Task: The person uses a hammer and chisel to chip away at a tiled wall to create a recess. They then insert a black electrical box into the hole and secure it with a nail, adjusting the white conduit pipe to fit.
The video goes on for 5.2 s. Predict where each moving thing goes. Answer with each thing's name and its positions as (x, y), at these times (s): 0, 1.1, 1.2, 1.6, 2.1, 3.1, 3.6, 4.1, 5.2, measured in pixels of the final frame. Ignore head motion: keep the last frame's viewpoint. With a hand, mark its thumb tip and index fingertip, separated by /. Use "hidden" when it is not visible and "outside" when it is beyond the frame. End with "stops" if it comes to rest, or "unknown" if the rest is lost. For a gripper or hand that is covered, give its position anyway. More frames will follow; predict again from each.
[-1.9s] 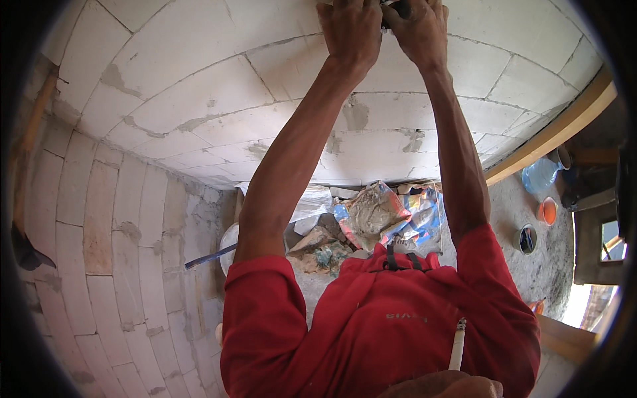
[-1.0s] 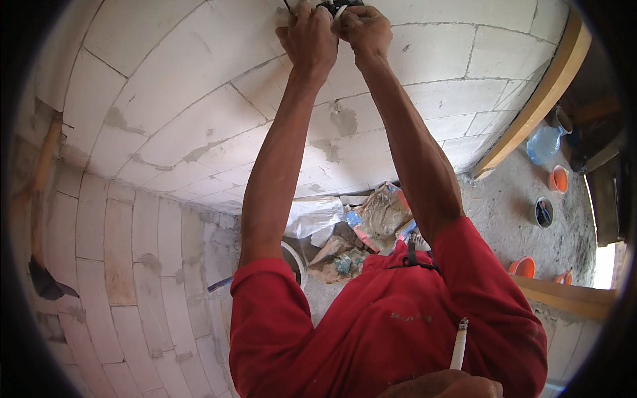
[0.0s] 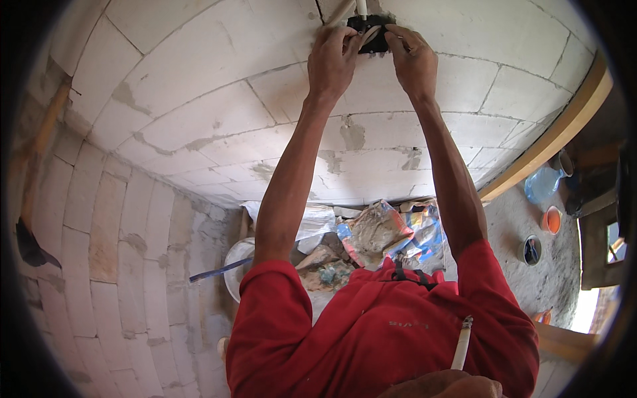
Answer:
black electrical box: (370, 34) (370, 34) (370, 34) (370, 38) (374, 50) (371, 33) stops
left hand: (361, 39)/(353, 33) (352, 37)/(351, 35) (351, 39)/(349, 38) (354, 30)/(345, 37) (352, 26)/(351, 36) (356, 24)/(351, 39) (356, 27)/(345, 40) (360, 27)/(351, 46) (352, 31)/(349, 45)
right hand: (390, 36)/(392, 28) (392, 33)/(392, 37) (393, 32)/(393, 37) (394, 30)/(393, 37) (391, 28)/(393, 40) (392, 31)/(394, 38) (429, 74)/(425, 76) (385, 33)/(408, 33) (386, 31)/(408, 33)

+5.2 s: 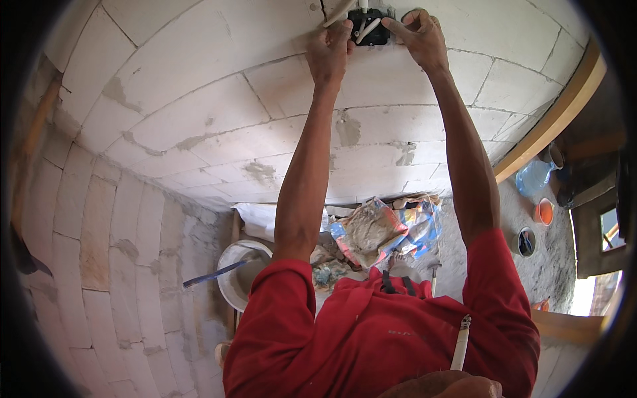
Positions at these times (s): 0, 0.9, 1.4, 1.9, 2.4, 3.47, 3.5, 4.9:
lit white cigarette: (461, 343) (461, 343) (461, 343) (461, 343) (461, 343) (461, 343) (461, 343) (559, 292)
left hand: (352, 24)/(348, 38) (349, 39)/(348, 42) (362, 42)/(368, 60) (362, 43)/(373, 52) (362, 43)/(374, 51) (353, 45)/(347, 38) (352, 44)/(345, 39) (372, 29)/(327, 29)
right hand: (384, 24)/(405, 27) (384, 20)/(407, 28) (392, 19)/(415, 26) (398, 19)/(416, 23) (406, 26)/(411, 26) (390, 35)/(403, 33) (389, 36)/(402, 32) (567, 319)/(561, 335)

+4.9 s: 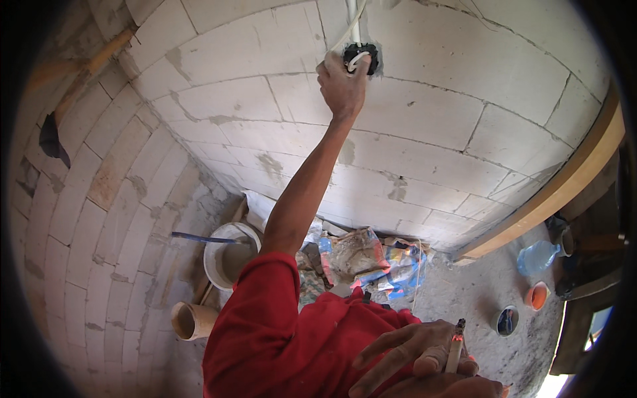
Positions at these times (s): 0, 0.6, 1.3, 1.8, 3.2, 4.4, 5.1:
black electrical box: (361, 59) (362, 58) (356, 60) (369, 61) hidden hidden (353, 69)
claw hammer: (394, 309) (394, 309) (394, 309) (394, 309) (394, 309) (395, 341) (403, 353)
orange-handled chisel: hidden hidden hidden hidden (352, 292) (340, 310) (365, 306)
lit white cigarette: (455, 347) (447, 336) (448, 356) (432, 275) outside outside hidden
left hand: (363, 61)/(329, 56) (377, 68)/(340, 54) (373, 69)/(334, 58) (397, 70)/(352, 62) (319, 274)/(308, 259) (341, 310)/(335, 305) (367, 298)/(365, 305)
right hand: (460, 391)/outside (459, 378)/(412, 385) (464, 385)/(410, 394) (467, 340)/(403, 293) (388, 352)/(367, 288) (382, 349)/(387, 353) (385, 358)/(388, 364)

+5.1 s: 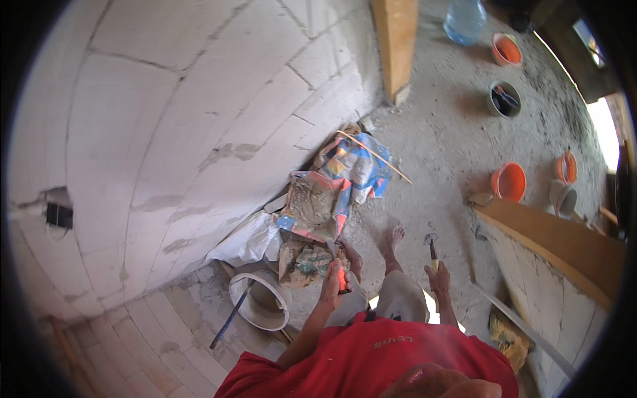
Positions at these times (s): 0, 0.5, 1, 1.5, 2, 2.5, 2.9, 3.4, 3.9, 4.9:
black electrical box: (60, 215) (60, 215) (50, 239) (51, 270) (51, 270) (49, 233) (34, 234) (47, 232) (52, 239) (52, 239)
claw hammer: (434, 256) (336, 245) (264, 288) (235, 276) (236, 275) (230, 299) (176, 281) (161, 268) (142, 278) (96, 237)
orange-handled chisel: (339, 271) (92, 292) (78, 199) (106, 198) (70, 260) (80, 208) (64, 147) (90, 190) (83, 177) (88, 161)
left hand: (334, 261)/(343, 265) (90, 287)/(94, 264) (67, 201)/(74, 200) (86, 215)/(103, 203) (60, 256)/(69, 243) (63, 214)/(70, 205) (35, 219)/(39, 188) (58, 211)/(70, 192) (67, 190)/(66, 184) (71, 184)/(69, 187)
right hand: (426, 268)/(435, 268) (336, 263)/(353, 258) (271, 303)/(284, 302) (243, 298)/(258, 293) (242, 298)/(253, 293) (224, 303)/(231, 297) (177, 289)/(182, 278) (164, 299)/(174, 274) (150, 313)/(155, 282) (104, 269)/(117, 257)

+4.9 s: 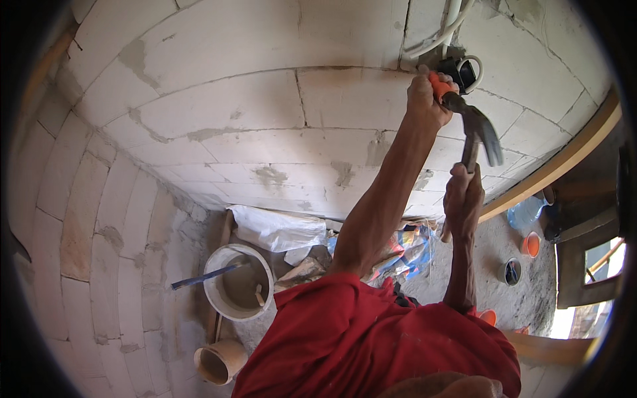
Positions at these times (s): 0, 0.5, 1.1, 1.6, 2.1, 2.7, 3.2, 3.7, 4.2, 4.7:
claw hammer: (471, 149) (488, 175) (496, 205) (522, 215) (516, 200) (544, 173) (493, 120) (501, 117) (513, 136) (543, 176)
orange-handled chisel: (437, 86) (416, 116) (405, 148) (482, 95) (468, 74) (465, 70) (461, 64) (462, 59) (460, 89) (464, 79)
left hand: (419, 66)/(433, 73) (432, 90)/(430, 102) (412, 121)/(418, 132) (485, 78)/(484, 88) (464, 58)/(476, 72) (460, 51)/(469, 64) (455, 44)/(464, 54) (454, 43)/(462, 52) (451, 67)/(460, 81) (453, 57)/(462, 68)
right hand: (463, 167)/(459, 173) (476, 192)/(469, 195) (491, 221)/(478, 221) (521, 231)/(503, 236) (517, 213)/(502, 219) (543, 189)/(520, 181) (492, 133)/(481, 134) (507, 136)/(493, 141) (514, 148)/(499, 157) (529, 162)/(508, 162)

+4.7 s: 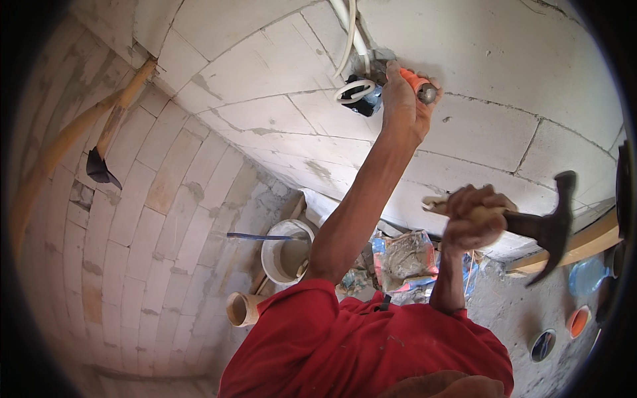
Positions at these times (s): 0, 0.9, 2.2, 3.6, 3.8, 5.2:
claw hammer: (523, 224) (475, 156) (484, 169) (514, 213) (524, 240) (379, 345)
orange-handled chisel: (413, 83) (413, 98) (413, 100) (402, 106) (404, 101) (407, 87)
left hand: (391, 61)/(406, 70) (396, 75)/(416, 89) (395, 78)/(415, 92) (381, 89)/(404, 98) (382, 87)/(407, 94) (404, 67)/(409, 82)
right hand: (485, 194)/(464, 189) (462, 175)/(455, 187) (470, 185)/(462, 199) (502, 230)/(484, 239) (510, 258)/(494, 261) (352, 318)/(389, 286)

